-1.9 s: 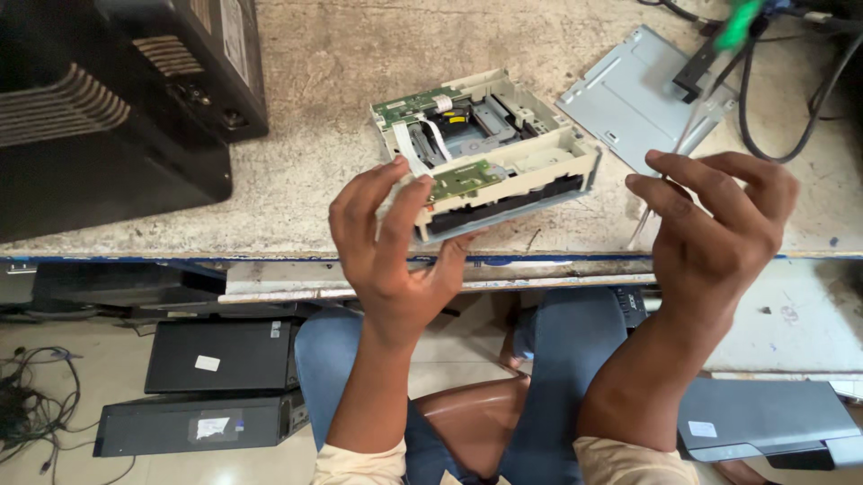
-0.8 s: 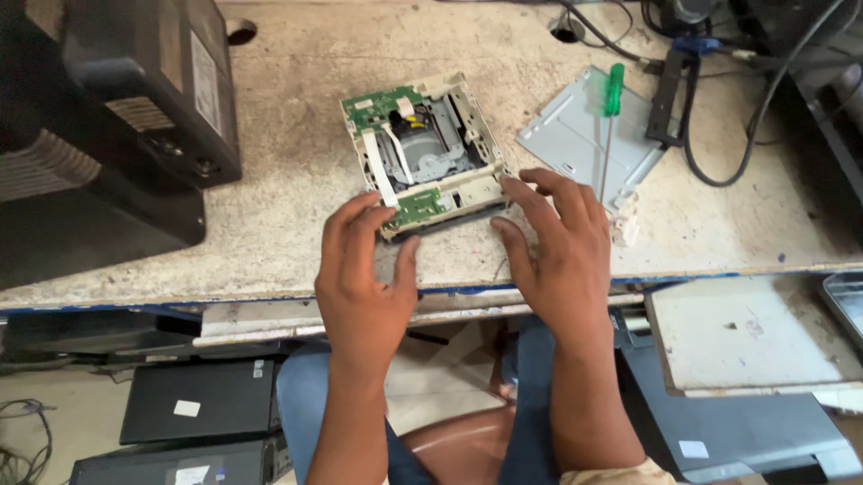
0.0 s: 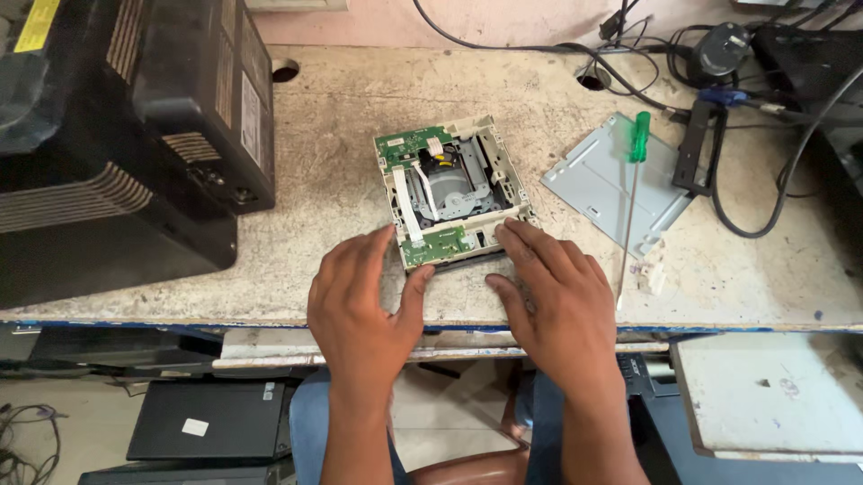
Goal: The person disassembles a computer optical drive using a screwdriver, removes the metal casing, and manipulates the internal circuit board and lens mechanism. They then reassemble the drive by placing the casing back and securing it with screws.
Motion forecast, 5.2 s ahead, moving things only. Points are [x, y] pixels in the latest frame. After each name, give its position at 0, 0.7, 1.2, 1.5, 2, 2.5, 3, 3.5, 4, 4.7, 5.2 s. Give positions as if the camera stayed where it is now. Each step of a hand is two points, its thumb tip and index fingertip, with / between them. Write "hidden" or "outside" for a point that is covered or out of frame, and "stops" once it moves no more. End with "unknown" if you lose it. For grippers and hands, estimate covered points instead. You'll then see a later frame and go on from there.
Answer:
long screwdriver with green handle: [631, 202] [631, 202] [631, 202] [631, 202] [631, 202] [631, 202] [633, 195] [645, 182] [754, 230] [648, 257] [649, 203]
left hand: [428, 266]/[390, 226] [401, 276]/[402, 225] [408, 275]/[406, 232] [405, 272]/[409, 230] [416, 271]/[419, 233] [425, 281]/[417, 236] [434, 270]/[421, 239] [435, 273]/[424, 238] [441, 269]/[426, 237] [452, 267]/[431, 228] [491, 272]/[445, 227]
right hand: [493, 278]/[502, 228] [483, 278]/[481, 264] [470, 281]/[492, 272] [454, 304]/[451, 267] [439, 289]/[454, 256] [489, 279]/[493, 269] [626, 264]/[641, 233] [659, 234]/[661, 218] [686, 227]/[677, 227] [533, 246]/[522, 244] [550, 239]/[529, 254]

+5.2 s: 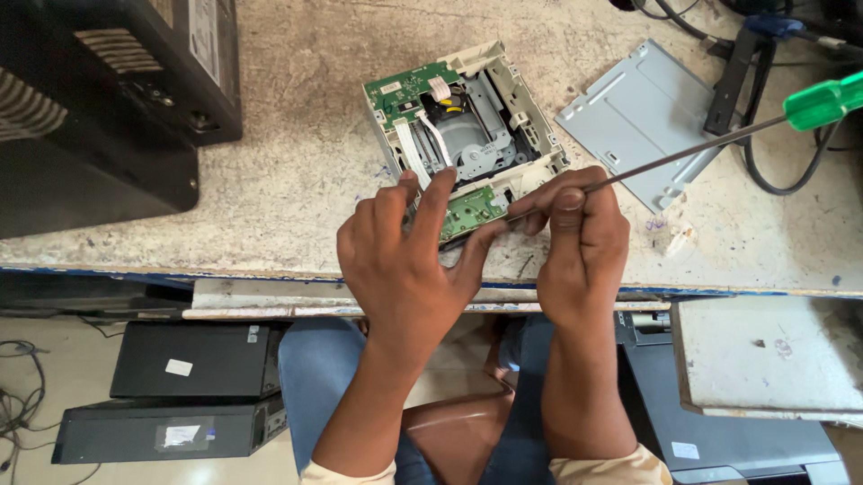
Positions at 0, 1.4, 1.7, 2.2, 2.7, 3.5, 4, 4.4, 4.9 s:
open optical drive with green circuit boards: [465, 135] [468, 144] [473, 144] [473, 148] [466, 151] [462, 153] [467, 151] [467, 146] [455, 144]
long screwdriver with green handle: [708, 145] [801, 155] [788, 165] [762, 178] [749, 181] [700, 209] [701, 227] [673, 223] [673, 167]
left hand: [497, 225]/[447, 169] [416, 249]/[389, 187] [435, 256]/[415, 188] [456, 245]/[419, 181] [451, 248]/[412, 180] [430, 245]/[409, 193] [429, 259]/[423, 198] [456, 241]/[450, 187] [465, 232]/[446, 188]
right hand: [572, 188]/[543, 204] [710, 174]/[664, 182] [713, 170]/[667, 179] [659, 186]/[622, 194] [652, 188]/[621, 199] [592, 213]/[570, 218] [551, 221]/[537, 226] [533, 218]/[513, 228] [538, 188]/[509, 212]

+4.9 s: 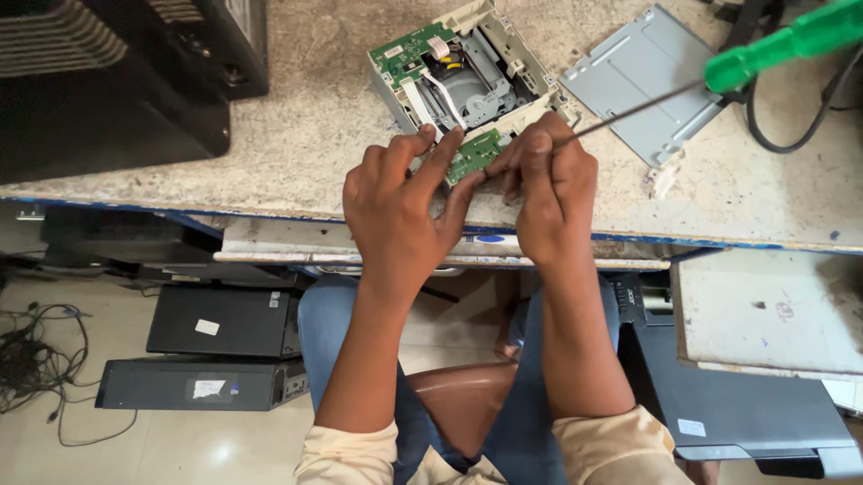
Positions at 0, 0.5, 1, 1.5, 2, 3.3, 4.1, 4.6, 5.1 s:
open optical drive with green circuit boards: [467, 92] [459, 99] [449, 108] [448, 101] [437, 95] [454, 84] [465, 80] [458, 61] [453, 72]
long screwdriver with green handle: [661, 100] [678, 97] [636, 71] [605, 39] [547, 44] [625, 63] [703, 70] [604, 34] [573, 76]
left hand: [474, 177]/[458, 132] [479, 188]/[458, 144] [459, 185]/[464, 115] [464, 179]/[471, 121] [465, 174]/[474, 114] [460, 153]/[474, 102] [453, 140]/[457, 58] [390, 72]/outside [364, 58]/[353, 50]
right hand: [541, 130]/[515, 160] [542, 130]/[512, 158] [549, 108]/[523, 146] [528, 92]/[511, 121] [504, 72]/[502, 110] [655, 18]/[619, 50] [618, 91]/[588, 107] [597, 88]/[613, 98] [558, 109]/[576, 116]

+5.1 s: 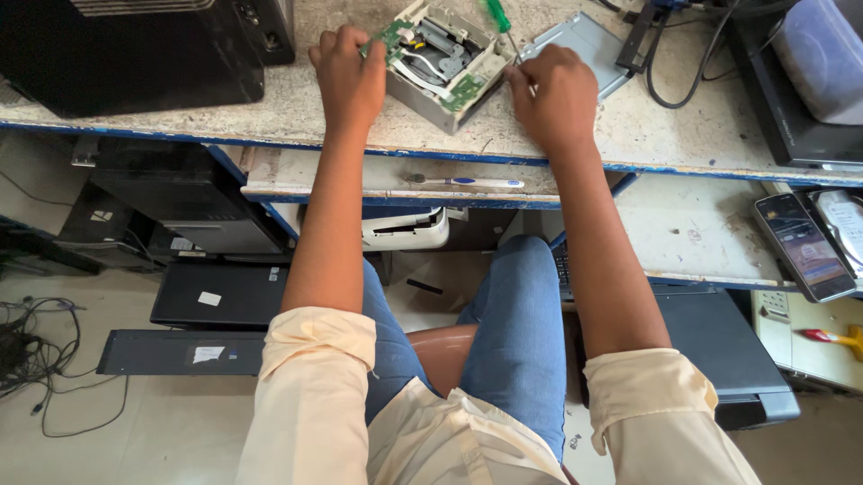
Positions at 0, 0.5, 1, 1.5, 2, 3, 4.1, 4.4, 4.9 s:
open optical drive with green circuit boards: [437, 62] [439, 63] [445, 44] [446, 50] [436, 62] stops
left hand: [377, 43]/[368, 43] [384, 42]/[384, 43] [378, 50]/[373, 11] [388, 63]/[377, 1] [403, 63]/[377, 5] [408, 50]/[379, 14] [413, 57]/[374, 17] [429, 68]/[376, 22] [423, 64]/[377, 20]
right hand: [508, 71]/[521, 78] [475, 77]/[506, 92] [491, 80]/[510, 38] [487, 84]/[514, 46] [472, 98]/[510, 55] stops

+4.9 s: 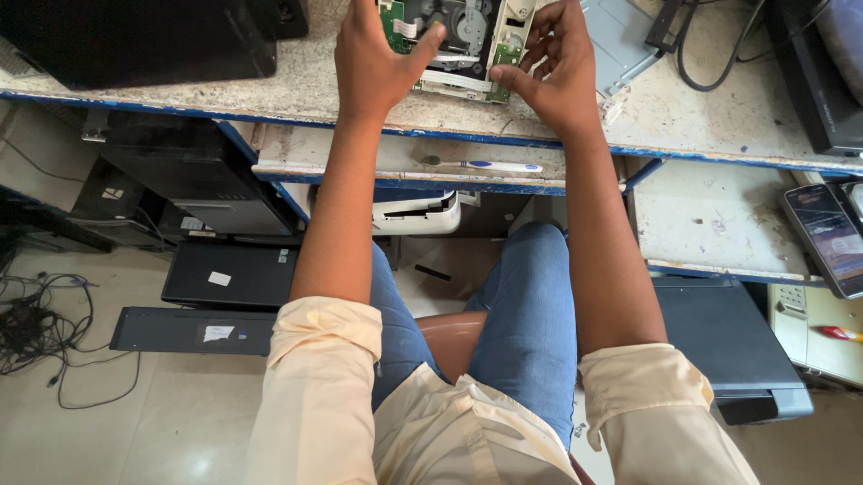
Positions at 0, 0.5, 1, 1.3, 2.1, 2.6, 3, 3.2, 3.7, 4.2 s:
open optical drive with green circuit boards: [454, 35] [453, 36] [452, 40] [454, 45] [451, 52] [448, 55] stops
left hand: [439, 32]/outside [427, 28]/outside [431, 27]/outside [415, 16]/outside [387, 1]/[386, 6] [389, 1]/[386, 0] [386, 0]/[389, 6] outside/[377, 31] outside/[375, 31] outside/[378, 19]
right hand: [491, 69]/[532, 24] [491, 70]/[531, 26] [516, 41]/[530, 32] [506, 44]/[529, 37] [525, 39]/[524, 47] [518, 43]/[522, 55] [518, 44]/[521, 56] [519, 46]/[518, 55] [519, 48]/[517, 60] [519, 59]/[519, 78]

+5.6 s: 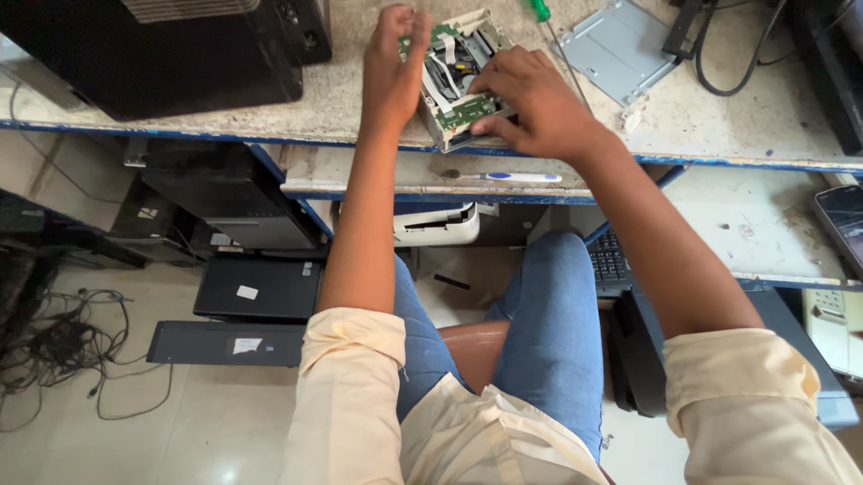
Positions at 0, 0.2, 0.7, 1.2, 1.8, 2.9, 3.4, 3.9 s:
left hand: [424, 24]/[411, 16] [427, 29]/[412, 9] [400, 48]/[374, 16] [434, 129]/[423, 97] [490, 191]/[474, 151] [490, 158]/[477, 132] [486, 155]/[482, 132] [483, 158]/[482, 134]
right hand: [473, 136]/[474, 92] [473, 127]/[477, 89] [469, 123]/[479, 87] [466, 127]/[479, 94] [462, 127]/[473, 96] [484, 96]/[480, 87] [502, 93]/[480, 83] [534, 55]/[523, 48]

